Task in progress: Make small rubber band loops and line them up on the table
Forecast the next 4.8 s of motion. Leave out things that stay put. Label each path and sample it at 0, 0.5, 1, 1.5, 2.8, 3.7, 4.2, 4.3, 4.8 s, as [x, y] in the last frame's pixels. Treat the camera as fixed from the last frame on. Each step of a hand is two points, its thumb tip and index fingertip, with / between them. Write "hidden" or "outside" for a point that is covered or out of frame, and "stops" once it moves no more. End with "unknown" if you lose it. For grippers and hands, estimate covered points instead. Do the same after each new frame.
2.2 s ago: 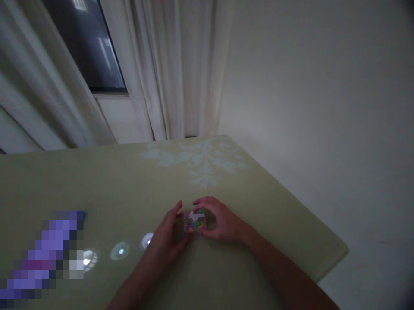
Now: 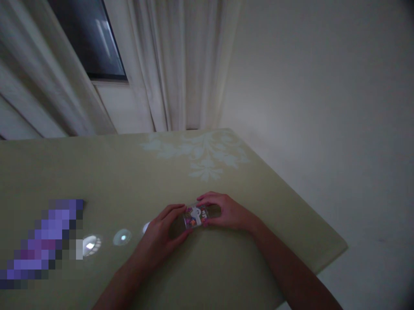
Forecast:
clear plastic lid with white sticker: [196, 214] [196, 215] [197, 214] [197, 215] [199, 213] [229, 169] [215, 177] [212, 178] [209, 184]
small clear plastic box: [196, 218] [196, 218] [197, 218] [198, 219] [199, 217] [229, 172] [214, 179] [211, 181] [207, 187]
pile of colorful small rubber bands: [195, 219] [195, 219] [197, 219] [198, 219] [200, 217] [229, 172] [214, 179] [211, 180] [206, 187]
left hand: [187, 227]/[189, 210] [188, 227]/[191, 211] [189, 230]/[196, 221] [187, 231]/[194, 224] [190, 224]/[196, 214] [187, 220]/[191, 213] [168, 228]/[189, 208] [168, 225]/[188, 209] [180, 223]/[183, 225]
right hand: [201, 228]/[194, 207] [203, 228]/[196, 209] [202, 223]/[196, 209] [202, 224]/[195, 210] [199, 229]/[192, 203] [226, 174]/[231, 166] [213, 184]/[217, 171] [208, 188]/[212, 175] [209, 187]/[208, 199]

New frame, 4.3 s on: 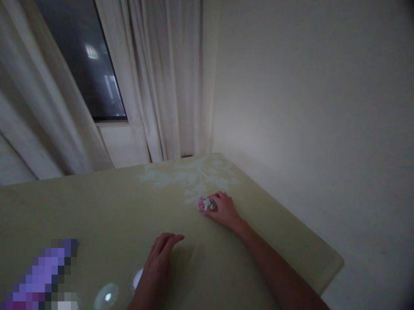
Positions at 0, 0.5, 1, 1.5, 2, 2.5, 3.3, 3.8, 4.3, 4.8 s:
clear plastic lid with white sticker: [206, 203] [202, 206] [199, 211] [184, 242] [181, 241] [193, 215] [195, 207] stops
small clear plastic box: [206, 206] [200, 212] [199, 218] [185, 255] [185, 255] [186, 254] [183, 242] [178, 235] [177, 228] [174, 232]
pile of colorful small rubber bands: [205, 206] [199, 213] [199, 218] [185, 257] [185, 257] [187, 255] [184, 243] [179, 236] [178, 228] [175, 237]
left hand: [163, 261]/[183, 240] [175, 256]/[178, 259] [168, 258]/[186, 245] [179, 265]/[183, 241] [178, 268]/[180, 241] [178, 267]/[176, 230] [175, 256]/[172, 231] [169, 241]/[167, 226] [175, 251]/[164, 223] [168, 243]/[164, 224]
right hand: [203, 214]/[206, 200] [201, 212]/[202, 226] [193, 229]/[196, 208] [189, 271]/[180, 242] [187, 272]/[180, 241] [193, 235]/[195, 214] [186, 229]/[185, 227] [182, 233]/[185, 227] [185, 228]/[185, 220] [185, 231]/[183, 225]

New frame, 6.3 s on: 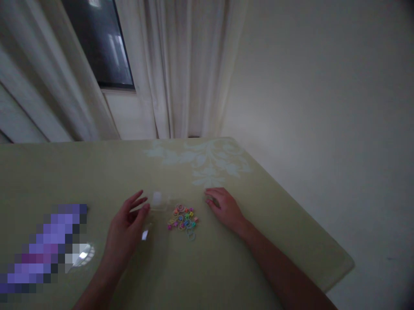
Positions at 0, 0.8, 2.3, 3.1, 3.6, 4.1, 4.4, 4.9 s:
pile of colorful small rubber bands: [184, 220] [187, 226] [187, 222] [186, 216] [188, 212] stops
left hand: [151, 202]/[143, 192] [180, 226]/[188, 219] [192, 242]/[199, 231] [171, 222]/[173, 220] [184, 236]/[186, 238] [179, 238]/[183, 240] [180, 238]/[184, 244] [183, 238]/[184, 243]
right hand: [207, 200]/[203, 194] [189, 226]/[184, 221] [199, 225]/[193, 215] [204, 209]/[201, 205] [199, 229]/[201, 229] [205, 232]/[203, 230] [204, 235]/[203, 233] [202, 236]/[202, 235]

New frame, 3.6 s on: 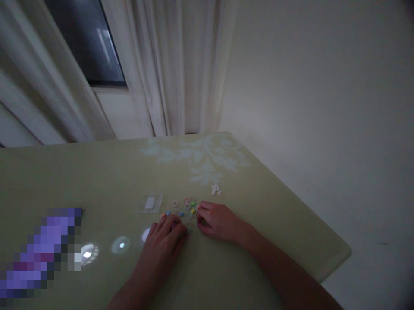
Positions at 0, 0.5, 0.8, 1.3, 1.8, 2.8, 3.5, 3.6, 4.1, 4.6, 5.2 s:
bunch of light blue rubber bands: hidden hidden hidden [188, 234] [188, 239] [183, 229] [183, 227] [185, 229] [188, 236] stops
left hand: [183, 233]/[185, 235] [177, 235]/[182, 237] [179, 236]/[182, 241] [181, 235]/[183, 240] [183, 238]/[187, 240] [181, 229]/[185, 228] [182, 226]/[182, 230] [183, 229]/[183, 232] [185, 234]/[186, 237] [186, 234]/[190, 228] [188, 232]/[191, 232]
right hand: [198, 225]/[200, 225] [203, 228]/[202, 226] [203, 231]/[201, 230] [201, 232]/[200, 232] [200, 229]/[199, 229] [193, 226]/[191, 222] [199, 226]/[198, 227] [201, 224]/[200, 225] [198, 222]/[199, 223] [200, 219]/[200, 218] [194, 233]/[195, 232]

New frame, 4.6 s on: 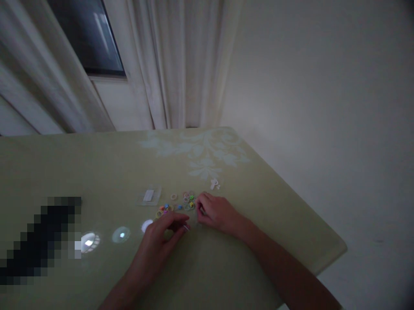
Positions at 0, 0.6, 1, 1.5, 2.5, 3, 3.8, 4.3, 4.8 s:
left hand: [184, 227]/[188, 221] [187, 225]/[189, 225] [185, 224]/[185, 225] [183, 226]/[185, 225] [186, 226]/[188, 226] [181, 228]/[185, 226] [179, 233]/[183, 231] [180, 234]/[182, 231] [181, 228]/[186, 227]
right hand: [199, 213]/[199, 211] [192, 226]/[193, 225] [198, 224]/[197, 222] [199, 224]/[199, 222] [189, 229]/[194, 225] [193, 232]/[195, 231] [189, 238]/[191, 232] [191, 238]/[193, 239] [197, 205]/[198, 208]

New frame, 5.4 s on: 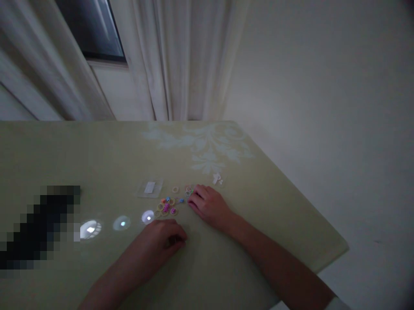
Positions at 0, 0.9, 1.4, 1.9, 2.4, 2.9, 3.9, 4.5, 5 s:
left hand: [179, 239]/[188, 245] [179, 243]/[186, 244] [181, 244]/[188, 241] [179, 243]/[186, 241] [177, 242]/[184, 233] [159, 203]/[158, 204] [182, 211]/[193, 200] [158, 196]/[167, 192] [164, 202]/[174, 199]
right hand: [189, 203]/[190, 203] [187, 246]/[185, 247] [194, 202]/[192, 199] [190, 199]/[191, 197] [192, 209]/[192, 208] [188, 246]/[186, 247] [198, 196]/[198, 195] [196, 195]/[198, 195] [198, 197]/[199, 198]

